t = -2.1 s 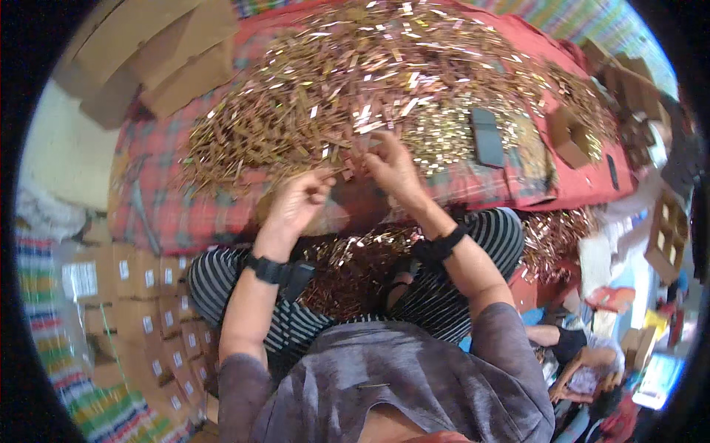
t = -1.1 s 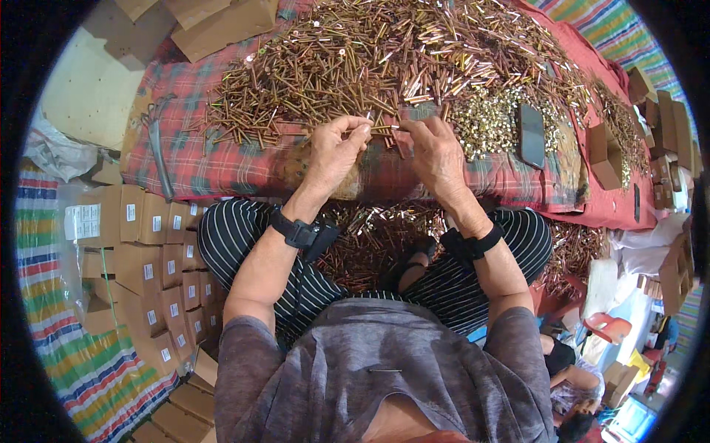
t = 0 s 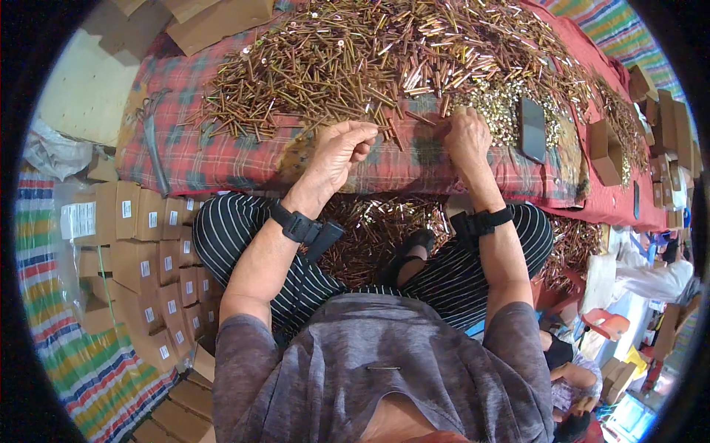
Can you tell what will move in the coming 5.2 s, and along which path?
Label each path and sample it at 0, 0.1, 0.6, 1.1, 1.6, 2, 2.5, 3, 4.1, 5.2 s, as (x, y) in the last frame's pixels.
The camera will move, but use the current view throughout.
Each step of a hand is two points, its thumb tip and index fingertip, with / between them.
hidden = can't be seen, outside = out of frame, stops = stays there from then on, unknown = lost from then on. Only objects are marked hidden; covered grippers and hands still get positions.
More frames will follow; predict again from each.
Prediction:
copper-coloured metal sleeve: (420, 117) (420, 117) (420, 117) (420, 117) (420, 117) (420, 117) (420, 117) (413, 115) (381, 134) hidden
brass-coloured threaded bolt: hidden hidden hidden hidden hidden hidden hidden hidden (364, 128) (383, 130)
left hand: (371, 131)/(374, 130) (371, 130)/(373, 129) (376, 132)/(376, 132) (381, 138)/(380, 137) (378, 139)/(378, 138) (377, 137)/(377, 137) (378, 137)/(378, 138) (367, 146)/(364, 138) (363, 117)/(363, 117) (378, 131)/(381, 137)
right hand: (455, 123)/(456, 121) (445, 119)/(448, 117) (400, 134)/(397, 127) (398, 134)/(404, 145) (394, 139)/(402, 138) (393, 140)/(400, 142) (393, 136)/(405, 142) (419, 121)/(427, 122) (400, 143)/(403, 134) (433, 112)/(439, 110)

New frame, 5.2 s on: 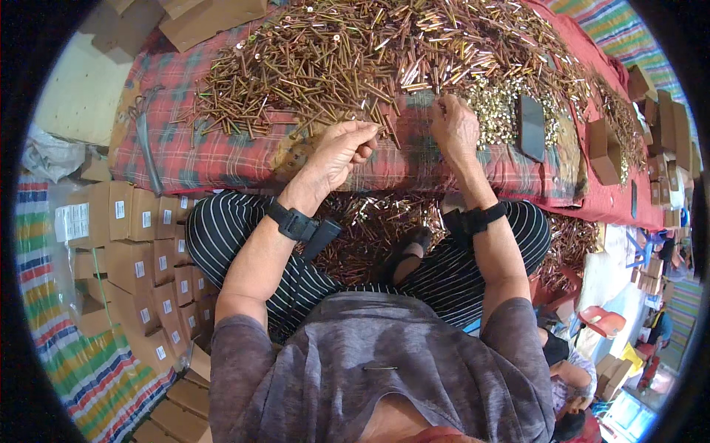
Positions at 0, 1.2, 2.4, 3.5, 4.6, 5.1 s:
copper-coloured metal sleeve: hidden (424, 104) (424, 104) (424, 104) (375, 131) (370, 126)
brass-coloured threaded bolt: hidden hidden hidden (350, 127) (351, 118) (352, 108)
left hand: (373, 129)/(377, 134) (370, 129)/(373, 131) (380, 134)/(380, 135) (349, 133)/(339, 130) (343, 103)/(340, 98) (356, 108)/(353, 105)
right hand: (430, 109)/(436, 106) (445, 116)/(443, 107) (390, 130)/(392, 144) (399, 125)/(408, 122) (394, 144)/(392, 130) (388, 146)/(387, 134)

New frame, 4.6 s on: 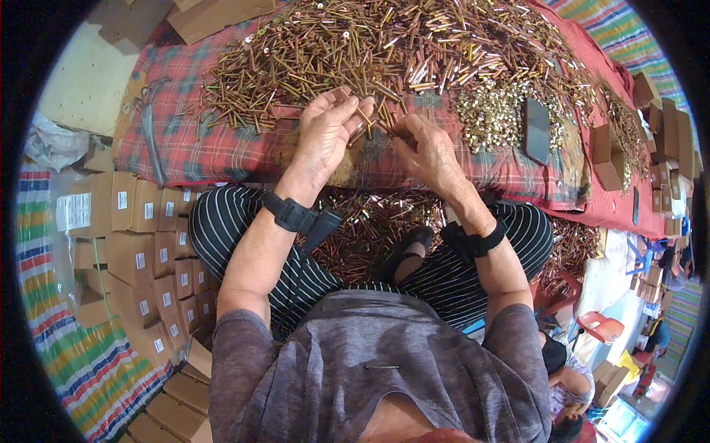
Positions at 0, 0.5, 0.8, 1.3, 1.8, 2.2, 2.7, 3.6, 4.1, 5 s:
brass-coloured threaded bolt: (361, 114) (363, 104) (372, 113) (387, 126) (382, 123) (386, 128) (392, 134) hidden hidden hidden
small gold nut: hidden hidden hidden hidden (406, 113) (393, 127) hidden hidden hidden hidden
left hand: (354, 100)/(351, 94) (366, 104)/(363, 101) (380, 129)/(383, 128) (380, 128)/(383, 128) (378, 123)/(377, 125) (379, 126)/(378, 125) (386, 132)/(387, 130) (363, 133)/(356, 127) (374, 123)/(376, 111) (373, 133)/(371, 126)
right hand: (402, 142)/(401, 128) (396, 144)/(396, 132) (398, 142)/(399, 130) (453, 113)/(449, 100) (412, 117)/(405, 116) (398, 132)/(398, 124) (396, 132)/(401, 140) (402, 139)/(410, 129) (398, 124)/(401, 120) (431, 111)/(435, 106)

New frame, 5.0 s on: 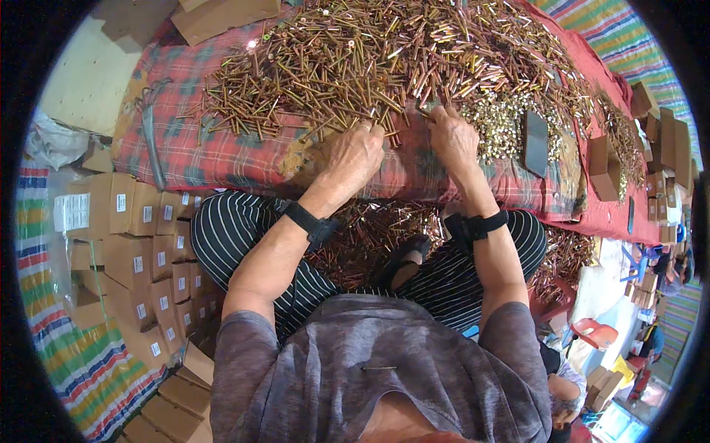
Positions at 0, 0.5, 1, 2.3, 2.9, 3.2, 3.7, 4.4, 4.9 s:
brass-coloured threaded bolt: (391, 133) (392, 133) (392, 143) (390, 134) (379, 130) (378, 135) (383, 131) (370, 123) (380, 128)
copper-coloured metal sleeve: (425, 112) (414, 132) hidden hidden hidden hidden hidden hidden hidden
left hand: (376, 144)/(374, 137) (388, 139)/(390, 132) (397, 148)/(400, 142) (385, 133)/(388, 131) (371, 133)/(373, 127) (375, 136)/(377, 130) (375, 133)/(378, 127) (364, 126)/(364, 122) (377, 133)/(378, 129)
right hand: (433, 122)/(436, 118) (431, 144)/(423, 130) (410, 147)/(405, 134) (405, 134)/(400, 129) (388, 130)/(392, 137) (392, 135)/(398, 138) (397, 129)/(395, 138) (472, 137)/(475, 134) (448, 133)/(454, 131)

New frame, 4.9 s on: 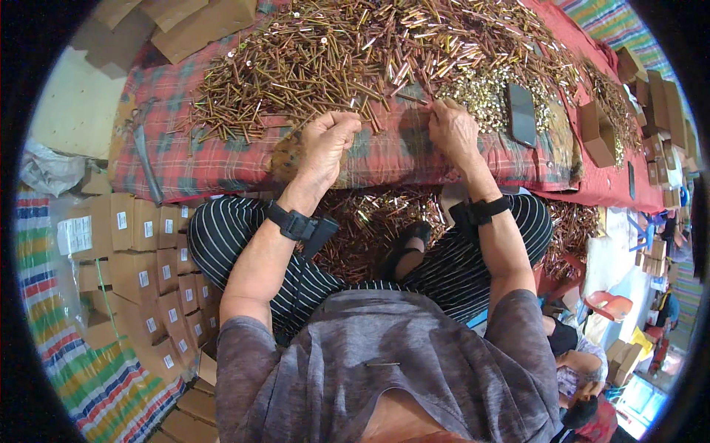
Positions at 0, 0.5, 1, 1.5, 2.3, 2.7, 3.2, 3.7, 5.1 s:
brass-coloured threaded bolt: (359, 117) (372, 125) (370, 125) (374, 131) hidden hidden hidden hidden hidden
copper-coloured metal sleeve: (412, 99) (412, 99) (412, 99) (412, 99) (409, 100) (380, 122) (362, 119) hidden hidden
brass-coloured threaded bolt: hidden hidden hidden hidden hidden (343, 123) (330, 107) hidden (371, 128)
left hand: (357, 122)/(358, 119) (362, 126)/(365, 122) (361, 126)/(363, 122) (369, 131)/(370, 129) (346, 125)/(342, 117) (344, 119)/(337, 107) (340, 107)/(335, 99) (362, 131)/(369, 131) (362, 127)/(365, 127)
right hand: (430, 115)/(437, 112) (387, 127)/(382, 122) (382, 128)/(382, 122) (382, 123)/(384, 128) (421, 107)/(422, 103) (398, 132)/(400, 124) (388, 135)/(388, 127) (380, 142)/(376, 131) (381, 127)/(378, 124)

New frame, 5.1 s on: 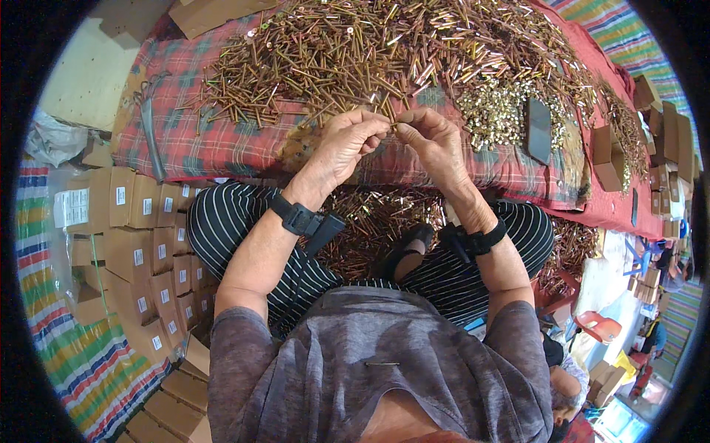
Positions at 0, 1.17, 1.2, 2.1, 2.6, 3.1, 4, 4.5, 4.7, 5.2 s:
brass-coloured threaded bolt: hidden hidden hidden (374, 110) (376, 117) (380, 117) (390, 124) stops
copper-coloured metal sleeve: hidden hidden hidden (411, 97) (391, 116) hidden hidden hidden hidden hidden
left hand: (382, 124)/(385, 124) (333, 120)/(329, 113) (324, 115)/(321, 109) (367, 116)/(369, 121) (378, 122)/(380, 116) (375, 119)/(383, 119) (383, 125)/(386, 123) (384, 125)/(386, 124) (384, 125)/(387, 124) (389, 133)/(392, 130)
right hand: (401, 126)/(399, 123) (406, 120)/(415, 119) (402, 121)/(411, 118) (425, 104)/(417, 93) (409, 122)/(398, 109) (447, 120)/(448, 114) (402, 124)/(399, 122) stops

